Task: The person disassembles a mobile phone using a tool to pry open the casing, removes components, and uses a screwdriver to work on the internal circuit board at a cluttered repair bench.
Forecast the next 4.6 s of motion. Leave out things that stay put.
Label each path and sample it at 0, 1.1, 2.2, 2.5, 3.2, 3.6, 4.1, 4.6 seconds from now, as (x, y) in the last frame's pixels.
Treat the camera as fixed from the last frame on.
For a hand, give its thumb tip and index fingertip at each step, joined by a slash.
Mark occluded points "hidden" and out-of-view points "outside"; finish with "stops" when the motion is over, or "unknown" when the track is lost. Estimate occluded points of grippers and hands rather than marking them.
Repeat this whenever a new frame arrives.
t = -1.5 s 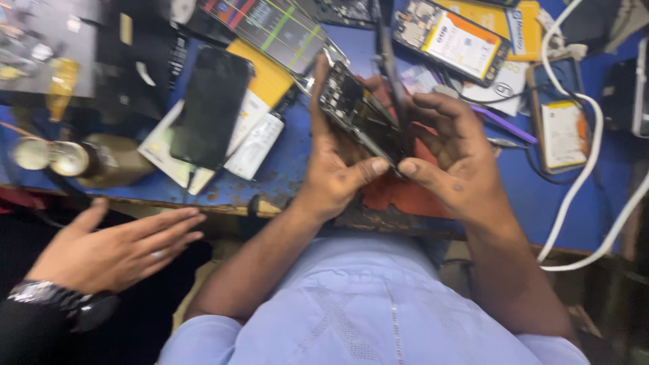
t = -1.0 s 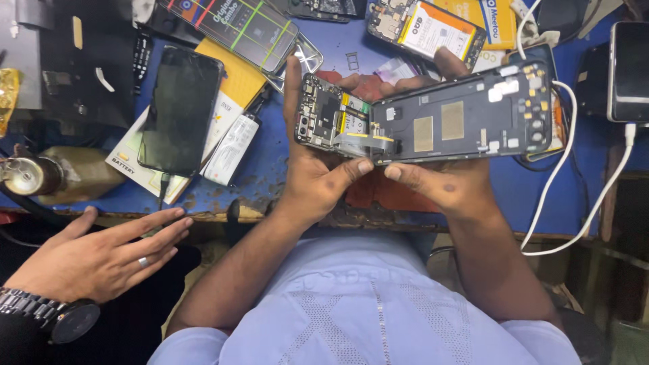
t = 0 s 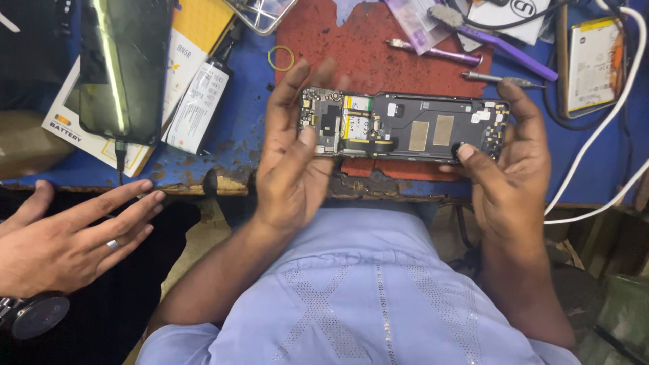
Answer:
phone body with battery and circuit board: (359, 124) (358, 138) (342, 139) stops
black phone display panel: (440, 129) (406, 133) stops
silver precision screwdriver: (501, 80) (482, 89) (429, 92) (413, 104) stops
purple metal pry tool: (436, 53) (436, 53) (436, 53) (419, 75) (382, 155) (377, 154) (340, 156) (340, 150)
left hand: (310, 134)/(300, 68) (330, 179)/(338, 112) (324, 177)/(325, 110) stops
right hand: (464, 146)/(502, 87) (511, 111)/(511, 98) (444, 95)/(453, 76) (449, 99)/(442, 87) (384, 157)/(401, 135) (376, 158)/(384, 141) (344, 163)/(332, 160) (367, 156)/(340, 144)

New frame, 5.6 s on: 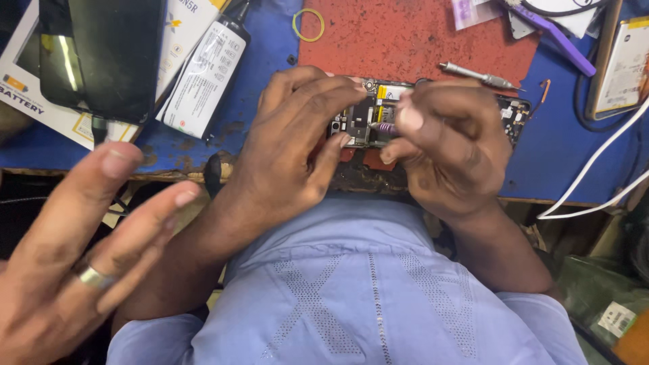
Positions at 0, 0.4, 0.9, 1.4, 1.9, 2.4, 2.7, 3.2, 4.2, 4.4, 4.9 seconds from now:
purple metal pry tool: (393, 127) (444, 136) (557, 115) (486, 103) (486, 109) (524, 106) (558, 91) (552, 67) (543, 69) (552, 67) (549, 69)
left hand: (343, 139)/(354, 93) (368, 137)/(372, 108) (345, 23)/(367, 3) (352, 121)/(363, 91) (334, 146)/(363, 117) (334, 100)/(342, 89) (319, 27)/(339, 12) (357, 136)/(366, 119) (355, 130)/(358, 118) (351, 132)/(360, 118) (349, 133)/(361, 119)
right hand: (392, 135)/(407, 119) (437, 132)/(480, 112) (550, 114)/(646, 114) (494, 100)/(539, 86) (496, 100)/(540, 84) (537, 95)/(585, 68) (564, 90)/(585, 58) (531, 94)/(548, 64) (522, 91)/(541, 64) (536, 93)/(551, 66) (542, 99)/(549, 72)

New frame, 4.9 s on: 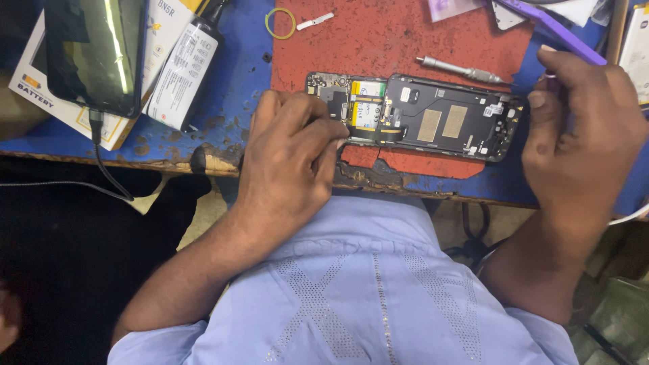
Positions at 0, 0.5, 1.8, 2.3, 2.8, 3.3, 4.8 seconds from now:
phone body with battery and circuit board: (365, 109) (365, 109) (365, 109) (365, 109) (365, 109) (383, 122) (375, 128)
black phone display panel: (453, 118) (453, 118) hidden (439, 119) (457, 91) (487, 75) (440, 21)
purple metal pry tool: (551, 75) (518, 77) hidden (541, 87) stops
left hand: (335, 144)/(342, 131) (330, 142)/(331, 134) (281, 135)/(262, 91) (293, 139)/(292, 102) (308, 143)/(313, 104) (339, 165)/(345, 87) (335, 164)/(336, 91)
right hand: (549, 107)/(551, 78) (531, 109)/(528, 85) (376, 154)/(359, 129) (435, 165)/(446, 76) (448, 151)/(455, 72) (481, 118)/(504, 67) (505, 109)/(493, 105)

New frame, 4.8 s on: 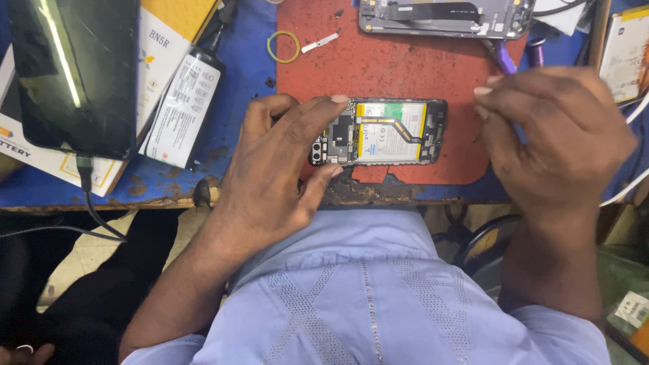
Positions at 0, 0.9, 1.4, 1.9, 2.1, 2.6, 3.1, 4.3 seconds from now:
left hand: (335, 170)/(339, 99) (334, 171)/(340, 99) (331, 171)/(328, 93) (332, 172)/(325, 88) (329, 174)/(323, 89) (331, 173)/(320, 85) (319, 161)/(306, 98) (410, 196)/(435, 168)
right hand: (502, 109)/(493, 106) (363, 174)/(356, 154) (379, 180)/(359, 159) (371, 178)/(371, 164) (371, 182)/(380, 164) (362, 175)/(339, 149) (564, 90)/(580, 82) (490, 155)/(489, 141)

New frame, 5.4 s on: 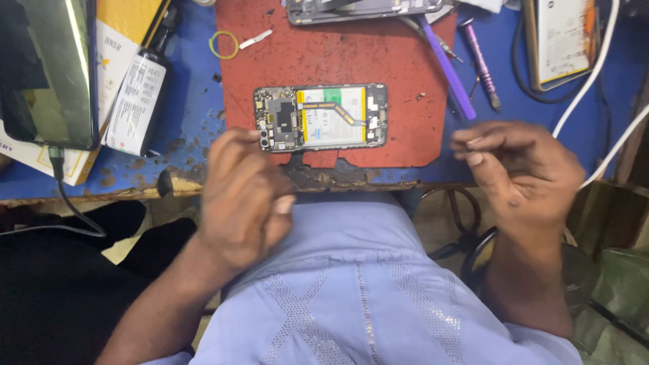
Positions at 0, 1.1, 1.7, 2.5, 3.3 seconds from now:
left hand: (294, 193)/(284, 191) (308, 162)/(307, 93) (307, 163)/(311, 107) (327, 162)/(321, 149) (327, 163)/(321, 153)
right hand: (466, 149)/(473, 140) (359, 159)/(360, 154) (377, 142)/(383, 138) (381, 139)/(397, 136) (375, 138)/(396, 118)

